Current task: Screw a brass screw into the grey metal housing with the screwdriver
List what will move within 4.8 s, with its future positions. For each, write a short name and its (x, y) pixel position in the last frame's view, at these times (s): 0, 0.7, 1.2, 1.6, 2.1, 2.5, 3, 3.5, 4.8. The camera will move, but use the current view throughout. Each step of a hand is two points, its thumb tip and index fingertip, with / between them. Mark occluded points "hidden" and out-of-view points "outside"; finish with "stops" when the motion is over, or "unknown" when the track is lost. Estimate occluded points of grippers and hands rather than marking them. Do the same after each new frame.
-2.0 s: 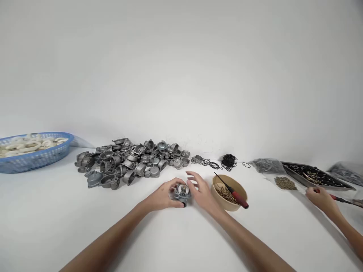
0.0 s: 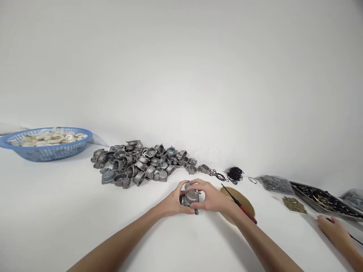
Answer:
red-handled screwdriver: (240, 206) (234, 203) (211, 205) stops
small brass screw: hidden hidden hidden hidden hidden hidden (204, 208) (203, 200) (200, 194)
small brass screw: hidden hidden hidden hidden hidden hidden (203, 210) (198, 201) (190, 203)
left hand: (194, 213)/(190, 181) (195, 212)/(194, 189) (195, 213)/(194, 190) (193, 212)/(191, 183) (192, 208)/(197, 189) (193, 203)/(196, 192) (202, 213)/(209, 209) (197, 201)/(200, 203) (189, 203)/(191, 204)
right hand: (193, 204)/(186, 190) (225, 192)/(222, 186) (226, 192)/(218, 191) (240, 204)/(233, 205) (234, 196)/(229, 197) (233, 198)/(230, 202) (204, 208)/(201, 211) (207, 201)/(205, 198) (201, 194)/(200, 194)

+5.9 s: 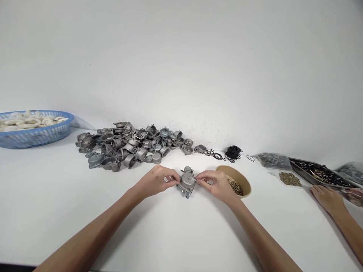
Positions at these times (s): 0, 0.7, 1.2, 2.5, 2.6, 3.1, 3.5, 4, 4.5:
red-handled screwdriver: hidden (203, 181) (220, 150) (206, 162) (205, 162) (205, 164) (202, 163) (205, 160) (205, 160)
small brass screw: (195, 178) hidden hidden (194, 190) (194, 190) (193, 190) (195, 187) stops
left hand: (179, 182)/(180, 183) (178, 182)/(180, 184) (194, 195)/(194, 173) (193, 198)/(193, 178) (192, 196)/(193, 179) (190, 195)/(192, 177) (188, 195)/(191, 177) stops
right hand: (200, 179)/(196, 180) (210, 186)/(205, 184) (230, 148)/(224, 146) (209, 156)/(197, 151) (209, 159)/(196, 154) (202, 163)/(189, 147) (199, 162)/(193, 147) (206, 155)/(199, 141) (206, 156)/(198, 142)

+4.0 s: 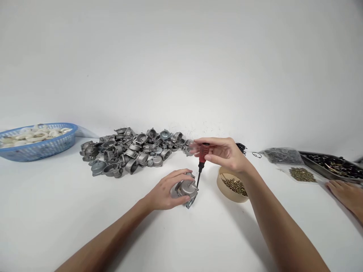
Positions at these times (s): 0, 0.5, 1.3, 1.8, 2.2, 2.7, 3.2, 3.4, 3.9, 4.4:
red-handled screwdriver: (201, 162) (201, 163) (202, 165) (200, 165) (199, 166) (198, 164) (196, 167) stops
left hand: (189, 198)/(194, 181) (189, 198)/(194, 182) (185, 197)/(194, 183) (186, 197)/(193, 183) (186, 196)/(193, 183) (187, 199)/(193, 187) (185, 210)/(186, 183) (187, 209)/(187, 182) stops
right hand: (204, 157)/(195, 142) (203, 157)/(194, 143) (200, 165)/(195, 150) (202, 161)/(191, 146) (200, 165)/(192, 148) (198, 163)/(190, 145) (196, 167)/(190, 147) (196, 166)/(189, 147) (198, 166)/(190, 148) (199, 166)/(189, 149)

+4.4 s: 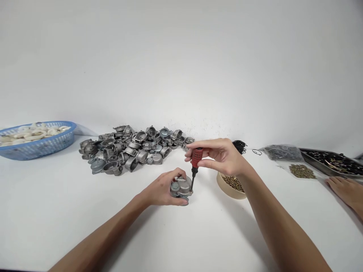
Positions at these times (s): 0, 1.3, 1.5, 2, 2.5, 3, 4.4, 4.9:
grey metal housing body: (181, 193) (180, 191) (180, 191) (174, 191) (179, 187) (180, 190) (280, 170) (280, 170)
grey metal housing cover: (182, 187) (181, 184) (180, 184) (176, 184) (180, 181) (182, 186) (281, 166) (282, 166)
red-handled screwdriver: (195, 168) (181, 166) (179, 168) (201, 161) (193, 184) (189, 188) stops
left hand: (186, 204)/(186, 181) (185, 202)/(185, 180) (185, 201)/(184, 179) (180, 197)/(184, 175) (175, 193)/(181, 164) (175, 190)/(179, 160) (178, 178)/(180, 170) (178, 178)/(180, 170)
right hand: (198, 164)/(187, 147) (196, 162)/(187, 146) (196, 162)/(191, 148) (208, 159)/(208, 151) (202, 188)/(189, 185) (178, 202)/(172, 173) (266, 164)/(292, 164) (270, 168)/(292, 165)

